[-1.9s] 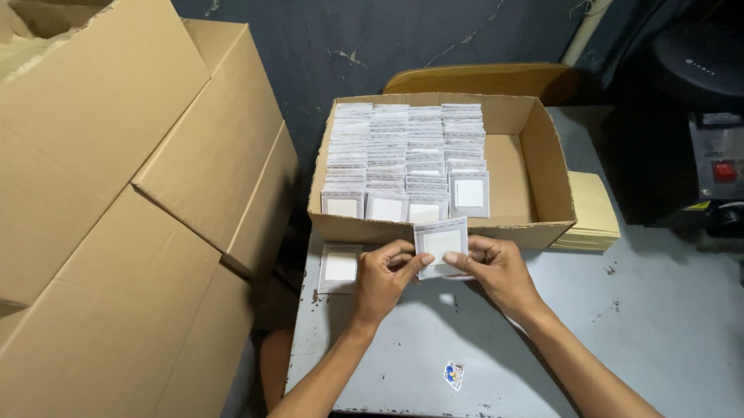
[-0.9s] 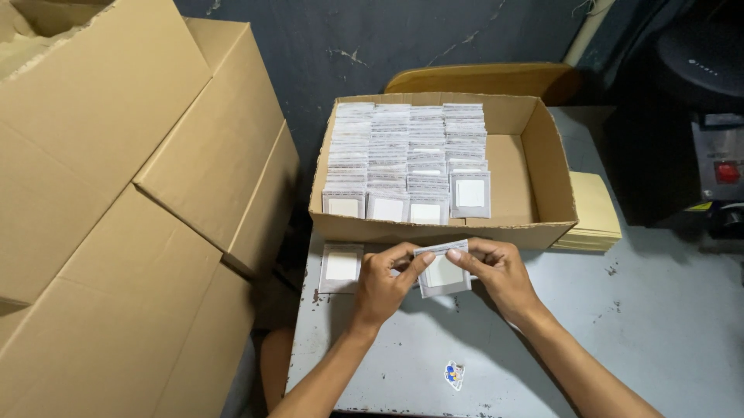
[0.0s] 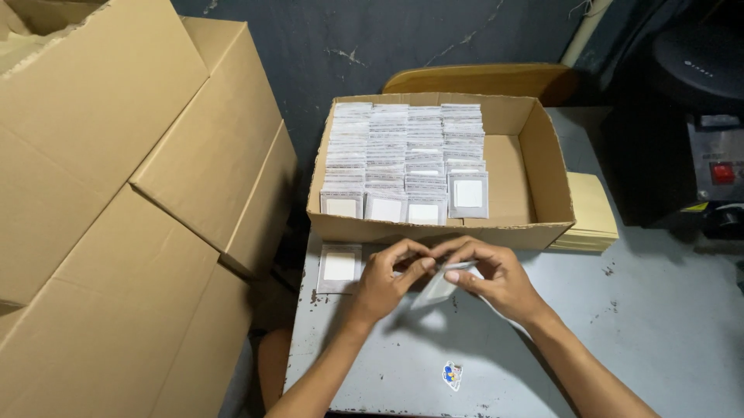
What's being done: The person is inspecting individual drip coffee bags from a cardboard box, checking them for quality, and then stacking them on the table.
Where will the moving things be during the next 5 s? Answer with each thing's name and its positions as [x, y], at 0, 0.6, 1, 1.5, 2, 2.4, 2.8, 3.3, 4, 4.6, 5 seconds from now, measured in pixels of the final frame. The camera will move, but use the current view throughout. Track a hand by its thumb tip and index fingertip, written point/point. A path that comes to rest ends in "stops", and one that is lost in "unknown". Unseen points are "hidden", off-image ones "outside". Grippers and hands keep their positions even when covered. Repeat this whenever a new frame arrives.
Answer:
white drip coffee bag in clear sachet: [442, 286] [433, 268] [435, 257] [442, 248] [438, 245] [437, 260] [436, 268] [434, 265] [388, 279] [377, 280] [368, 275]
left hand: [432, 261]/[434, 258] [419, 247]/[418, 249] [421, 253]/[414, 244] [432, 263]/[419, 246] [421, 251]/[416, 244] [421, 252]/[421, 258] [422, 252]/[421, 259] [365, 247]/[370, 249] [332, 284]/[332, 273] [347, 298]/[337, 273] [341, 295]/[333, 273]
right hand: [445, 276]/[444, 272] [449, 254]/[447, 254] [437, 270]/[436, 264] [431, 269]/[434, 245] [446, 240]/[432, 257] [441, 256]/[442, 256] [446, 249]/[446, 255] [445, 269]/[446, 257] [413, 268]/[424, 258] [379, 302]/[373, 278] [369, 297]/[365, 273]

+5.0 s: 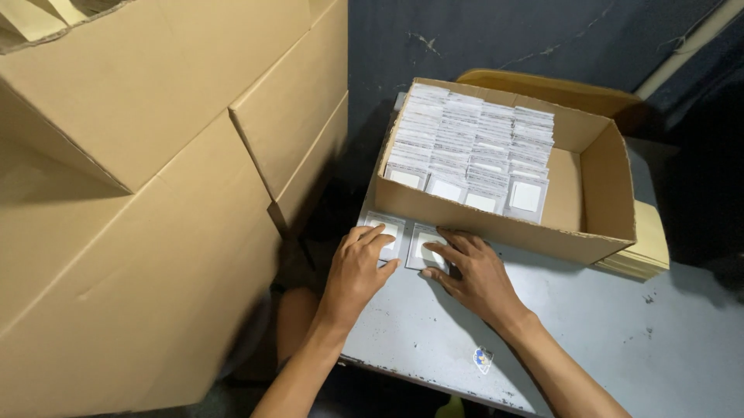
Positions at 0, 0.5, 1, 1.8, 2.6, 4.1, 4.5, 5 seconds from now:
left hand: [395, 262]/[392, 240] [398, 263]/[396, 241] [402, 263]/[397, 240] [400, 248]/[397, 231] [388, 238]/[391, 231] [408, 210]/[402, 223] [413, 170]/[426, 151] [413, 179]/[414, 171]
right hand: [425, 269]/[424, 246] [428, 269]/[427, 247] [432, 270]/[429, 247] [433, 265]/[435, 243] [435, 273]/[436, 251] [470, 242]/[477, 246] [476, 249]/[485, 263] [480, 249]/[485, 264]

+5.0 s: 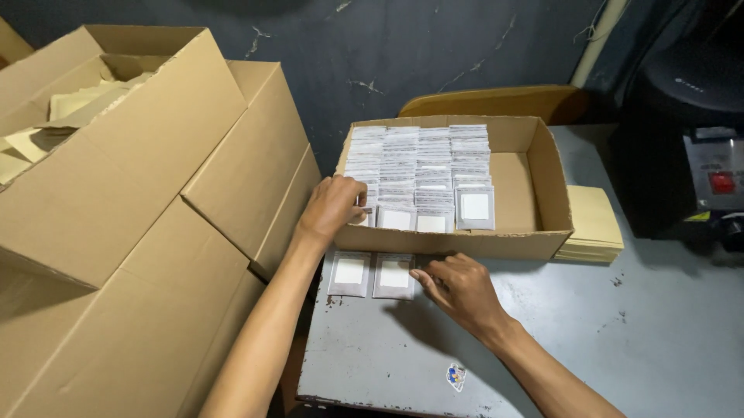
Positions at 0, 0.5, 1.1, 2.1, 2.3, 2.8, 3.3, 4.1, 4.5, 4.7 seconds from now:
white drip coffee bag in clear sachet: [360, 217] [378, 194] [455, 229] [452, 247] [452, 255] [455, 252] [465, 231] [447, 234] [434, 225] [460, 249]
left hand: [360, 217]/[358, 210] [381, 188]/[377, 174] [456, 245]/[440, 219] [437, 243]/[431, 252] [435, 243]/[431, 252] [453, 258]/[434, 234] [450, 258]/[428, 225] [435, 243]/[415, 217] [421, 235]/[399, 213] [439, 250]/[420, 229]
right hand: [417, 272]/[428, 284] [427, 263]/[428, 266] [456, 241]/[459, 241] [463, 247]/[463, 243] [452, 241]/[451, 237] [467, 233]/[458, 234] [465, 223]/[459, 217] [433, 252]/[436, 231] [461, 234]/[450, 232] [462, 237]/[446, 215]

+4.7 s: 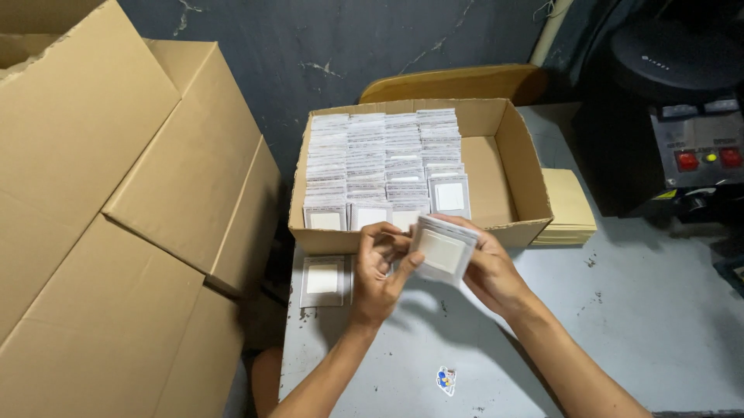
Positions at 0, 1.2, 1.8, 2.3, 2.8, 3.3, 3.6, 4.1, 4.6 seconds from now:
white drip coffee bag in clear sachet: [442, 250] [425, 256] [423, 242] [420, 228] [433, 244] [431, 252] [421, 246] [419, 244] [422, 284]
left hand: [422, 255]/[399, 232] [414, 243]/[411, 250] [423, 251]/[407, 227] [408, 240]/[387, 213] [409, 242]/[413, 246] [424, 261]/[413, 244] [407, 262]/[396, 231] [348, 236]/[347, 225] [375, 296]/[377, 280]
right hand: [447, 239]/[425, 214] [434, 245]/[432, 240] [425, 246]/[427, 237] [432, 242]/[427, 223] [445, 236]/[443, 233] [447, 244]/[448, 240] [423, 250]/[425, 235] [437, 246]/[433, 235] [438, 288]/[433, 275]

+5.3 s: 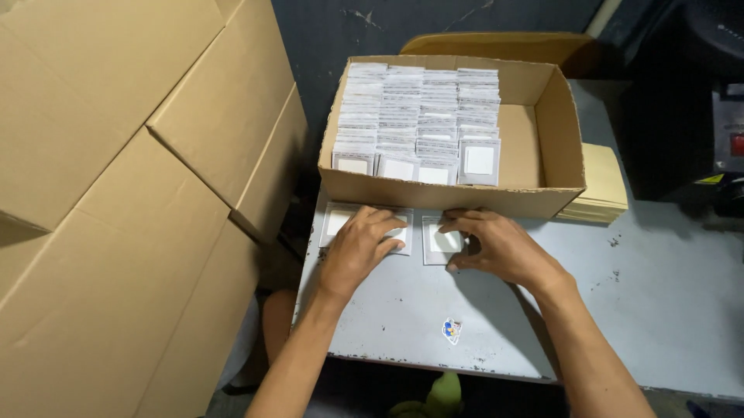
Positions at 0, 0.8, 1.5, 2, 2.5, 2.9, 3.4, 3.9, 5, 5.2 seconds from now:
left hand: [399, 246]/[404, 233] [402, 249]/[406, 232] [399, 223]/[398, 213] [342, 184]/[340, 184] [361, 232]/[347, 220] [358, 234]/[348, 219] [360, 234]/[349, 219] [360, 233]/[350, 217] [361, 204]/[353, 200] [371, 197]/[365, 197]
right hand: [448, 267]/[440, 234] [445, 256]/[439, 231] [445, 251]/[439, 224] [449, 253]/[439, 228] [448, 258]/[443, 232] [448, 260]/[442, 232] [446, 260]/[442, 233] [447, 259]/[443, 233] [448, 244]/[444, 225] [444, 241]/[441, 227]

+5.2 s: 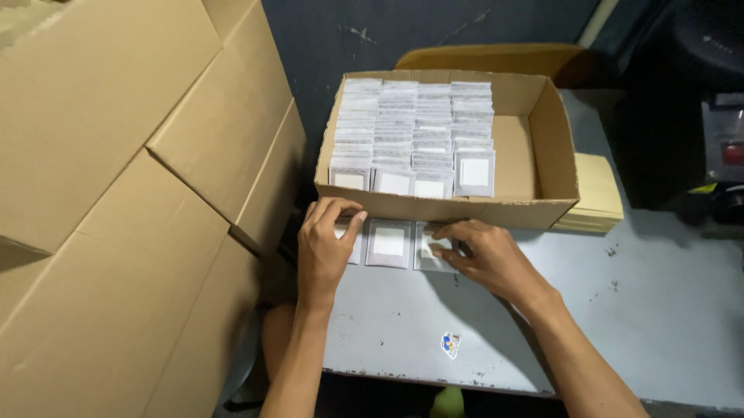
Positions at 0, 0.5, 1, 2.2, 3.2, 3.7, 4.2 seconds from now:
white drip coffee bag in clear sachet: [349, 180] hidden hidden [422, 172] [447, 209] [448, 214] [455, 207]
left hand: [365, 213]/[359, 213] [384, 180]/[391, 164] [379, 189]/[389, 174] [403, 164]/[384, 133] [436, 226]/[423, 238] [441, 226]/[420, 240] [443, 225]/[428, 241]
right hand: [439, 255]/[435, 241] [439, 262]/[433, 250] [439, 265]/[433, 253] [439, 239]/[432, 224] [446, 224]/[448, 213] [454, 217]/[456, 213] [456, 217]/[458, 203]

